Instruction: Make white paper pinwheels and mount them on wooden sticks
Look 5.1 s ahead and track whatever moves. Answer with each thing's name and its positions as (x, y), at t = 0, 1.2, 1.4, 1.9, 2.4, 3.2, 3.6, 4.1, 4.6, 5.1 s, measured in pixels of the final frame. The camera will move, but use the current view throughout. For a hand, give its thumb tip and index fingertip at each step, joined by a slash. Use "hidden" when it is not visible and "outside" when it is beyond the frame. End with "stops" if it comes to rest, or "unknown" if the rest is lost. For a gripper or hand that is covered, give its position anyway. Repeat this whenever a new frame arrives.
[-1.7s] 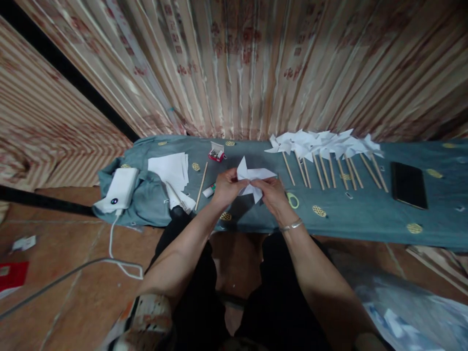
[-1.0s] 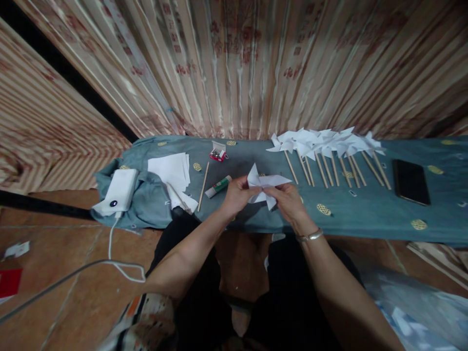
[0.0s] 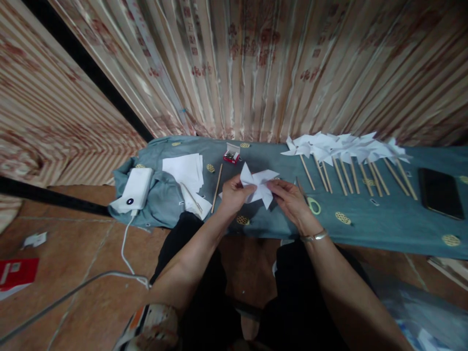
white paper pinwheel: (257, 185) (208, 166) (208, 164) (206, 163) (208, 163) (208, 163) (208, 162) (224, 169) (233, 174) (235, 175)
left hand: (259, 187)/(256, 180) (209, 166)/(206, 164) (209, 166)/(205, 163) (207, 165)/(204, 162) (209, 166)/(206, 162) (210, 165)/(207, 162) (209, 165)/(206, 161) (226, 173)/(222, 168) (234, 177)/(231, 172) (235, 178)/(233, 173)
right hand: (267, 185)/(269, 186) (259, 175)/(257, 175) (251, 164)/(247, 162) (232, 156)/(233, 156) (231, 155)/(232, 153) (231, 154)/(230, 153) (232, 153)/(230, 156) (261, 191)/(261, 192) (269, 187)/(265, 186) (263, 194)/(260, 196)

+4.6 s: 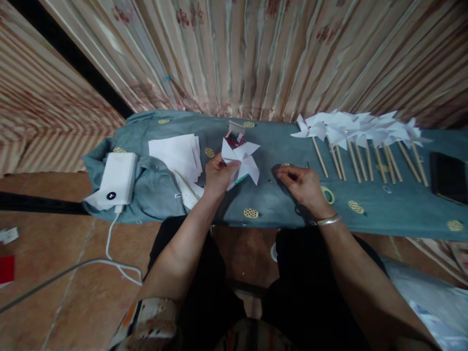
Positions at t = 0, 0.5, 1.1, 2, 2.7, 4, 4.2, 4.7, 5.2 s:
white paper pinwheel: (241, 160) (242, 162) (245, 163) (252, 169) (262, 179) stops
left hand: (242, 164)/(238, 158) (243, 165)/(240, 159) (245, 167)/(242, 160) (250, 174)/(251, 165) (266, 182)/(262, 178) stops
right hand: (280, 174)/(274, 174) (273, 183)/(268, 185) (281, 186)/(279, 189) (282, 187)/(278, 188) (266, 186)/(268, 184) (266, 187)/(267, 187) (265, 185)/(265, 185) (265, 185)/(265, 187) (267, 186)/(269, 184)

